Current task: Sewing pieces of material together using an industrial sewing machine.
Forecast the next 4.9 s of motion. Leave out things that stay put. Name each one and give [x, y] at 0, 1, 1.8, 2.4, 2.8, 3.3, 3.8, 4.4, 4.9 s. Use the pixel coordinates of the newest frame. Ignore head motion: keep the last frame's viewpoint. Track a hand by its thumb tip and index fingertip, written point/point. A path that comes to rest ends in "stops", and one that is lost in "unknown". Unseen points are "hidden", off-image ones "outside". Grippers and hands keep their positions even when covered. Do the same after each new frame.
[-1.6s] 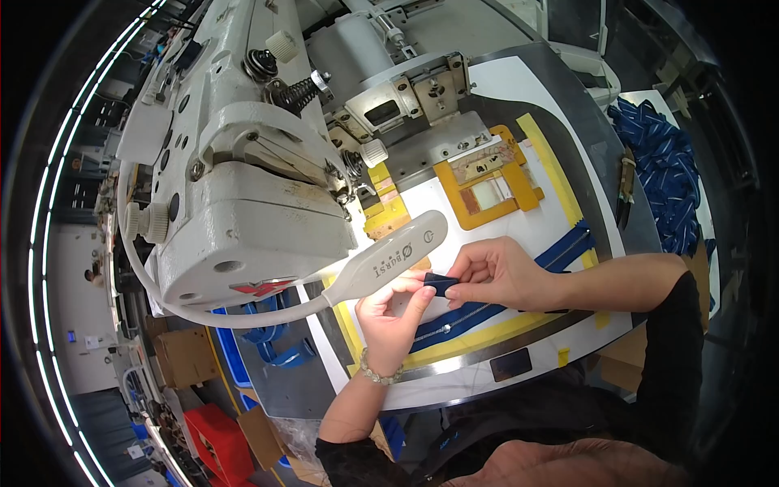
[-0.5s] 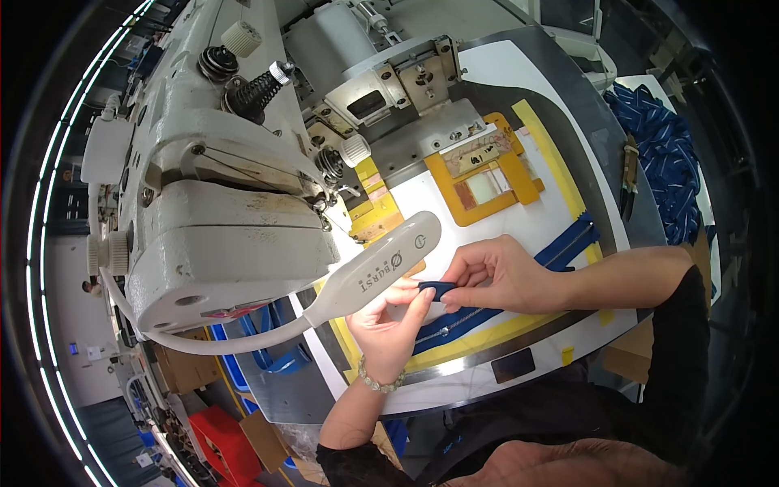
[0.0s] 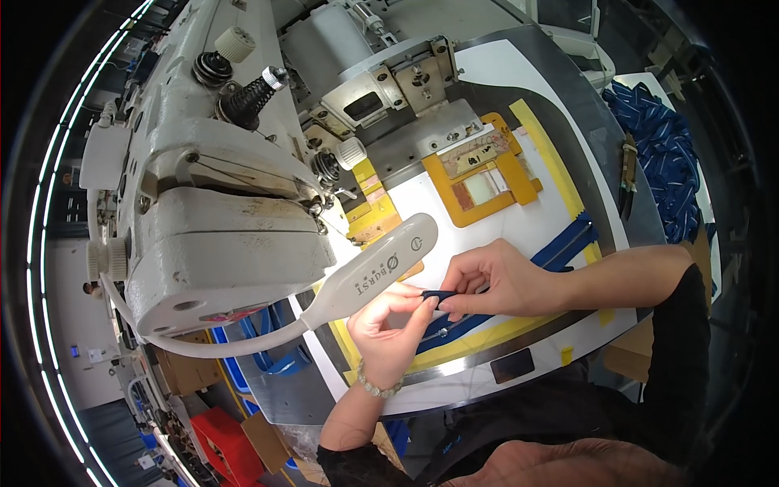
small navy fabric patch: [438, 296] [439, 307] [439, 311] [441, 315] [443, 315] [438, 305] [438, 299] [441, 308] [446, 318]
left hand: [433, 300]/[423, 305] [444, 314]/[430, 319] [445, 318]/[427, 329] [447, 323]/[422, 335] [447, 323]/[424, 336] [446, 317]/[428, 326] [449, 313]/[435, 327] [447, 317]/[431, 325] [452, 327]/[429, 340]
right hand: [449, 311]/[451, 303] [454, 317]/[470, 314] [455, 323]/[470, 318] [458, 324]/[469, 320] [459, 326]/[470, 322] [453, 315]/[466, 314] [451, 311]/[467, 306] [458, 319]/[475, 311] [461, 328]/[479, 319]

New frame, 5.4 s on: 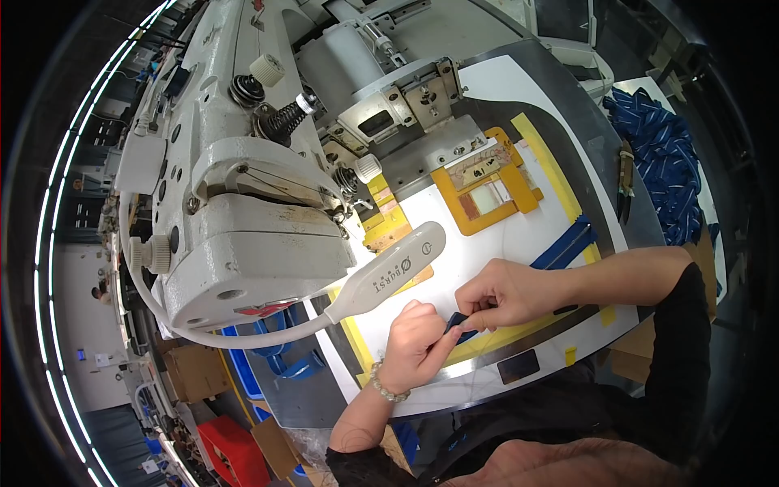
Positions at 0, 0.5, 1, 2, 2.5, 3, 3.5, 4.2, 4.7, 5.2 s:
small navy fabric patch: [456, 321] [453, 315] [451, 304] [452, 310] [454, 314] [454, 315] [428, 286] hidden hidden hidden
left hand: [457, 330]/[440, 345] [452, 322]/[438, 334] [461, 326]/[454, 331] [454, 318]/[441, 328] [454, 320]/[441, 331] [455, 320]/[438, 338] [431, 295]/[417, 309] [421, 304]/[404, 284] [444, 314]/[421, 280] [427, 308]/[409, 280]
right hand: [469, 331]/[486, 322] [466, 328]/[487, 317] [460, 317]/[486, 313] [465, 324]/[490, 311] [466, 327]/[490, 313] [467, 327]/[489, 312] [442, 300]/[466, 302] [398, 255]/[412, 265] [404, 261]/[431, 269] [416, 274]/[417, 266]

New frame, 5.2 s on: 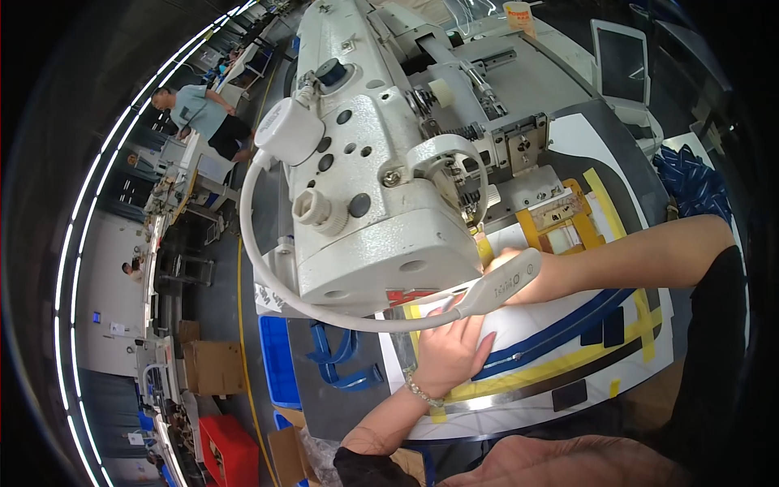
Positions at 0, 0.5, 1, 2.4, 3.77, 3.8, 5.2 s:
long blue zipper: [564, 330] [564, 330] [564, 330] [564, 330] [564, 330] [564, 330] [555, 255]
left hand: [493, 336]/[483, 308] [482, 335]/[471, 308] [481, 340]/[471, 311] [472, 322]/[464, 305] [473, 338]/[462, 328] [477, 348]/[465, 334] [513, 340]/[505, 299]
right hand: [491, 303]/[493, 296] [517, 296]/[505, 296] [517, 300]/[512, 297] [518, 307]/[505, 298] [571, 278]/[568, 272] [580, 279]/[578, 273] [626, 241]/[622, 234]

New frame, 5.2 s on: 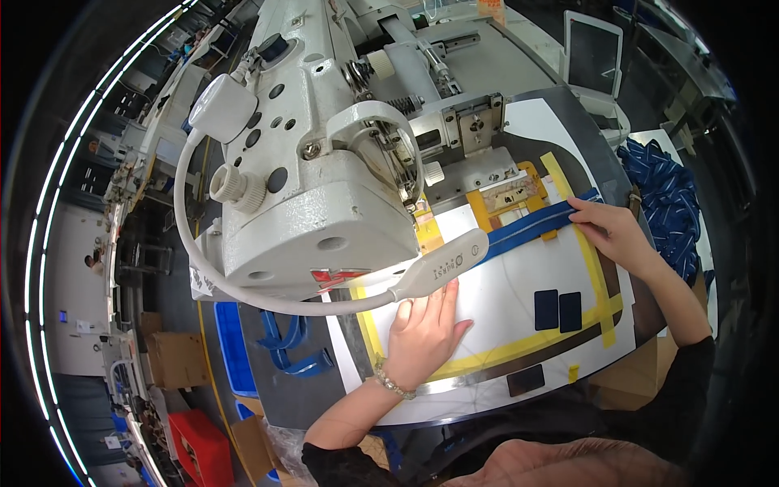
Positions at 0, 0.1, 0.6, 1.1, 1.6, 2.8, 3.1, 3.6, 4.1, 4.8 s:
long blue zipper: [508, 237] [506, 237] [503, 246] [503, 237] [540, 216] [550, 217] [542, 219] [507, 243] [507, 243] [555, 216]
left hand: [464, 323]/[454, 282] [465, 324]/[453, 281] [460, 323]/[450, 281] [460, 325]/[450, 282] [465, 337]/[466, 313] [459, 328]/[458, 314] [463, 328]/[458, 308] [458, 330]/[457, 314] [464, 333]/[462, 321] [467, 336]/[464, 323]
right hand: [584, 226]/[579, 218] [585, 228]/[580, 221] [525, 247]/[511, 233] [510, 255]/[486, 254] [463, 278]/[456, 274] [486, 269]/[487, 267] [492, 275]/[470, 269] [429, 215]/[427, 194] [418, 198]/[418, 182] [465, 253]/[459, 247]

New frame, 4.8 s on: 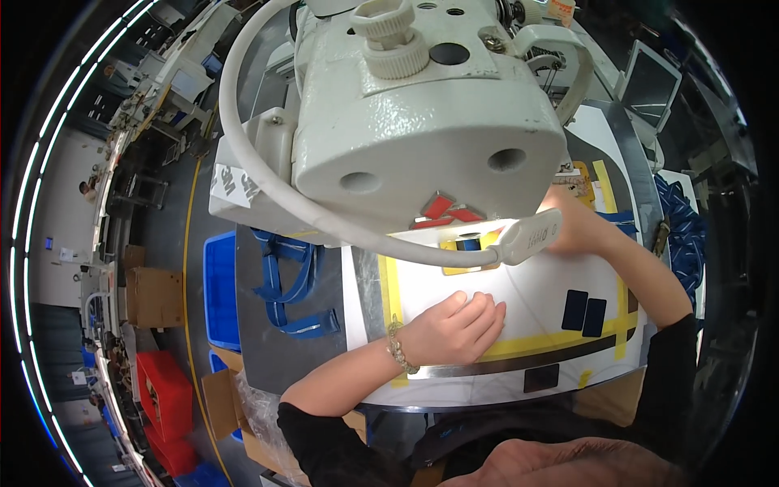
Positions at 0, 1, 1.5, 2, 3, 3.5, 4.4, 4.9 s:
long blue zipper: [616, 220] hidden hidden hidden hidden hidden [576, 222] [574, 224]
left hand: [496, 322]/[497, 307] [489, 319]/[507, 282] [488, 317]/[496, 294] [492, 315]/[504, 286] [483, 313]/[490, 292] [494, 314]/[510, 284] [484, 319]/[492, 298] [475, 320]/[482, 302]
right hand: [516, 233]/[509, 226] [531, 257]/[512, 247] [533, 258]/[513, 247] [544, 262]/[524, 249] [539, 269]/[522, 253] [543, 264]/[524, 250] [498, 278]/[479, 259] unknown

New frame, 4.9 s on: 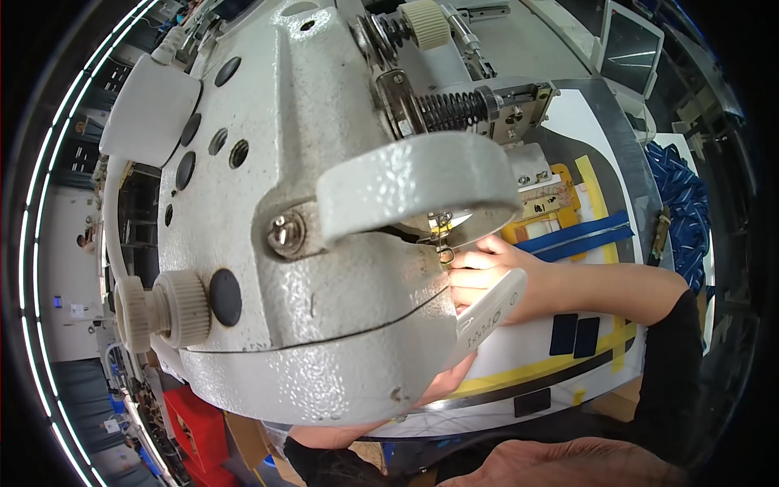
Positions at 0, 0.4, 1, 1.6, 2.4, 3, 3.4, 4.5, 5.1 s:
long blue zipper: [552, 247] [550, 247] [591, 236] hidden hidden hidden hidden hidden hidden
left hand: [460, 350]/[464, 331] [461, 350]/[465, 331] [467, 347]/[471, 324] [471, 345]/[474, 322] [468, 344]/[475, 326] [473, 346]/[476, 322] [466, 345]/[477, 323] [495, 402]/[485, 328] [498, 398]/[485, 329]

